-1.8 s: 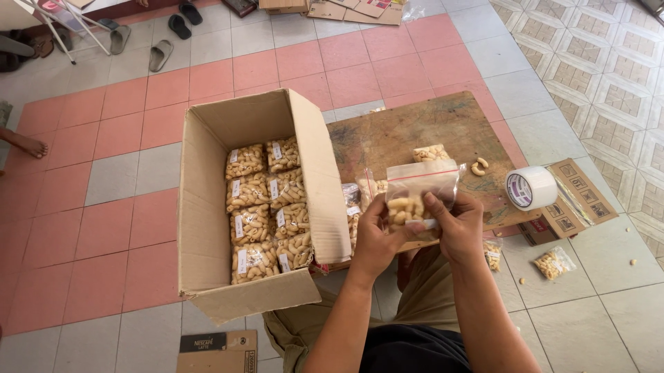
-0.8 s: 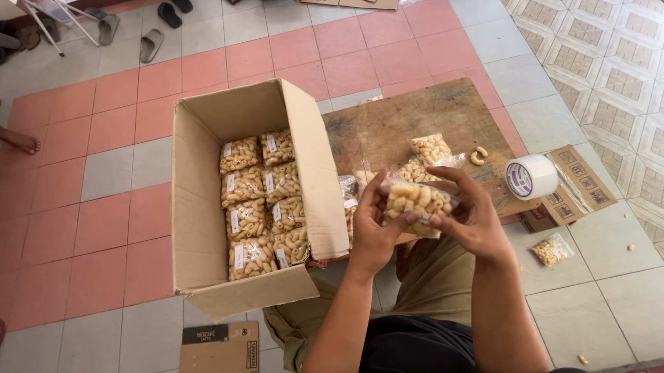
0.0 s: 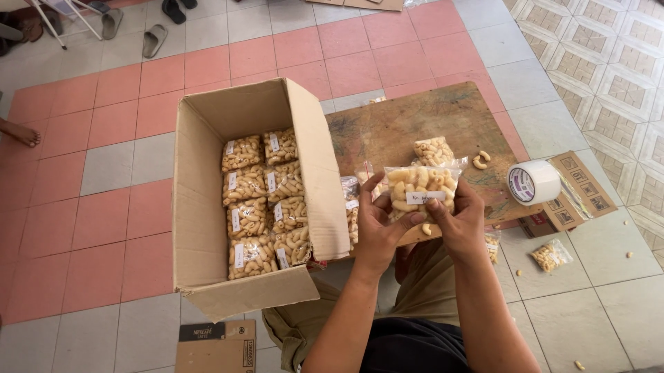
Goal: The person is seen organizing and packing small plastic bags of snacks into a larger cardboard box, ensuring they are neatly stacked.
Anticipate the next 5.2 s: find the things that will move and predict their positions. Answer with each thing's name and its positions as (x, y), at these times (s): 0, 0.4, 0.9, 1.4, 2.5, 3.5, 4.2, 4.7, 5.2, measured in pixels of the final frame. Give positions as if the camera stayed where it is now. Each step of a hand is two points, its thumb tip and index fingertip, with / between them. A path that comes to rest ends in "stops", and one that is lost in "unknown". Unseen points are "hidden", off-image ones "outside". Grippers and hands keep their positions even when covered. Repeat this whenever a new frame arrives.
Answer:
clear zip bag of curly snacks with white label: (420, 192) (417, 192) (411, 197) (418, 201) (402, 194) (401, 191) (396, 193) (402, 196) (401, 201)
left hand: (427, 218)/(388, 179) (422, 216)/(401, 201) (414, 212)/(397, 195) (432, 225)/(408, 192) (410, 215)/(392, 190) (396, 206)/(388, 184) (397, 210)/(383, 189) (406, 214)/(388, 197) (405, 214)/(388, 195)
right hand: (423, 199)/(428, 186) (440, 191)/(431, 189) (431, 194)/(425, 184) (440, 188)/(434, 177) (412, 203)/(419, 181) (424, 198)/(419, 184) (423, 199)/(417, 183) (419, 197)/(423, 176) (408, 203)/(413, 180)

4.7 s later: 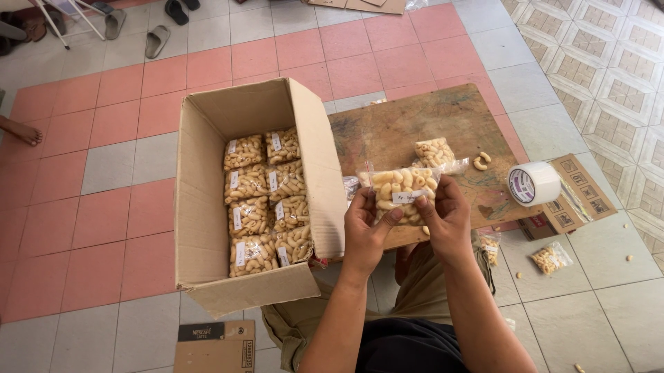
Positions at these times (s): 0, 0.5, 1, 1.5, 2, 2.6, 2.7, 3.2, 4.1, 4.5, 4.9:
clear zip bag of curly snacks with white label: (403, 194) (402, 198) (403, 204) (395, 200) (398, 196) (388, 190) (375, 186) (277, 190) (241, 244) (241, 245) (246, 241)
left hand: (407, 212)/(389, 195) (406, 212)/(389, 193) (401, 207)/(387, 199) (385, 203)/(380, 186) (407, 218)/(389, 188) (392, 219)/(366, 182) (378, 217)/(353, 183) (266, 223)/(207, 188) (160, 234)/(164, 217) stops
right hand: (420, 195)/(424, 175) (409, 201)/(414, 178) (418, 197)/(417, 191) (403, 209)/(408, 185) (410, 202)/(416, 178) (404, 199)/(411, 168) (393, 192)/(399, 164) (300, 190)/(299, 160) (232, 234)/(233, 223) (232, 237)/(234, 222) (257, 235)/(241, 218)

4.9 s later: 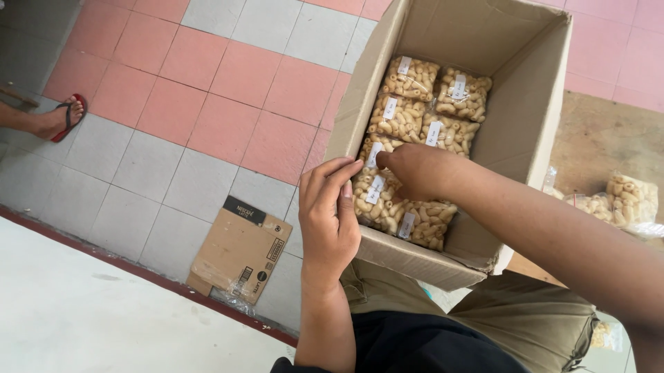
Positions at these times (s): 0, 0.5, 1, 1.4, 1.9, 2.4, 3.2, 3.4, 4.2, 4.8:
clear zip bag of curly snacks with white label: (591, 207) (591, 207) (591, 207) (591, 207) (591, 207) (601, 212) (614, 252) (625, 260) (625, 268) (609, 265)
left hand: (347, 181)/(365, 160) (350, 183)/(368, 161) (373, 196)/(384, 170) (550, 240)/(568, 208) (647, 262)/(663, 248) (591, 249)/(594, 225) (653, 286)/(635, 274) outside/(661, 277) outside/(658, 292) outside/(662, 294)
right hand: (401, 200)/(387, 169) (394, 200)/(369, 176) (400, 208)/(386, 176) (614, 257)/(612, 220) (657, 252)/outside (591, 244)/(604, 244) outside outside outside outside

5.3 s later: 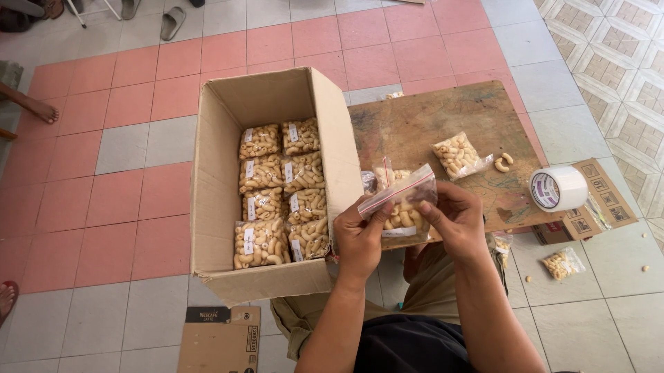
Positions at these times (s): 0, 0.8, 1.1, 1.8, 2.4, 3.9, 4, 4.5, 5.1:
clear zip bag of curly snacks with white label: (400, 209) (411, 204) (412, 204) (405, 214) (403, 205) (397, 196) stops
left hand: (392, 204)/(395, 205) (423, 241)/(399, 197) (419, 230)/(385, 183) (405, 228)/(361, 182) (407, 223)/(383, 194) (397, 212)/(380, 190) (394, 211)/(378, 192) (405, 218)/(388, 190) (393, 213)/(380, 186)
right hand: (413, 205)/(414, 194) (429, 188)/(432, 188) (445, 207)/(444, 194) (409, 234)/(412, 179) (409, 216)/(413, 191) (407, 207)/(411, 193) (405, 206)/(409, 192) (418, 196)/(414, 184) (409, 208)/(411, 195)

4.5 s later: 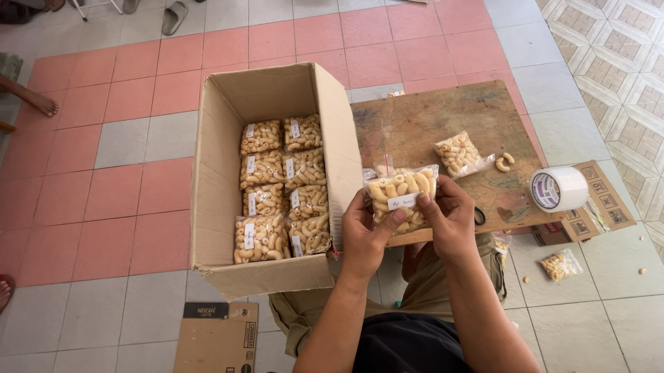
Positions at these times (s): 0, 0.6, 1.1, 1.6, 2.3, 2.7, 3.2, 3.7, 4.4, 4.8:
left hand: (408, 215)/(391, 187) (396, 210)/(383, 183) (401, 213)/(384, 187) (389, 203)/(377, 188) (395, 206)/(382, 187) (399, 208)/(381, 188) (402, 214)/(382, 185) (394, 206)/(381, 188) (393, 205)/(382, 186) (400, 207)/(384, 195)
right hand: (421, 194)/(417, 181) (412, 205)/(413, 192) (412, 210)/(417, 177) (408, 198)/(411, 188) (424, 190)/(418, 185) (417, 202)/(415, 178) (417, 199)/(416, 176) (409, 206)/(414, 179) (409, 204)/(413, 185) (420, 198)/(417, 189)

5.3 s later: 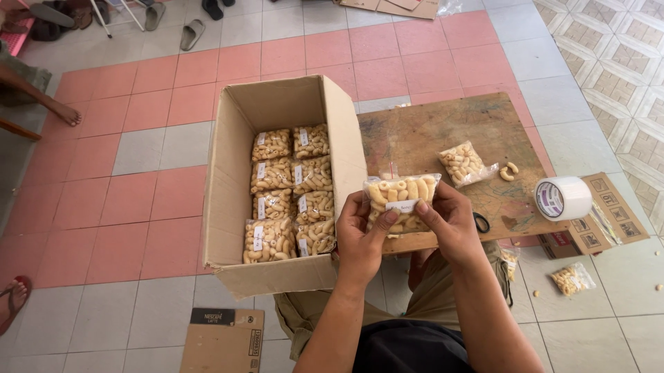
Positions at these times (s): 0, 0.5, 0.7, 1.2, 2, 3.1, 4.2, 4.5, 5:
clear zip bag of curly snacks with white label: (400, 203) (390, 203) (393, 200) (372, 197) (301, 184) (261, 199) stops
left hand: (396, 212)/(382, 196) (386, 214)/(370, 201) (402, 228)/(375, 196) (377, 224)/(353, 200) (307, 214)/(287, 191) (212, 212)/(214, 185) (215, 214)/(219, 189) (216, 204)/(217, 182) (355, 192)/(362, 165)
right hand: (418, 205)/(412, 197) (398, 221)/(402, 199) (401, 215)/(405, 195) (394, 201)/(389, 192) (321, 186)/(321, 164) (256, 191)/(252, 177) (266, 202)/(253, 187) (250, 196)/(241, 177) (377, 168)/(374, 140)

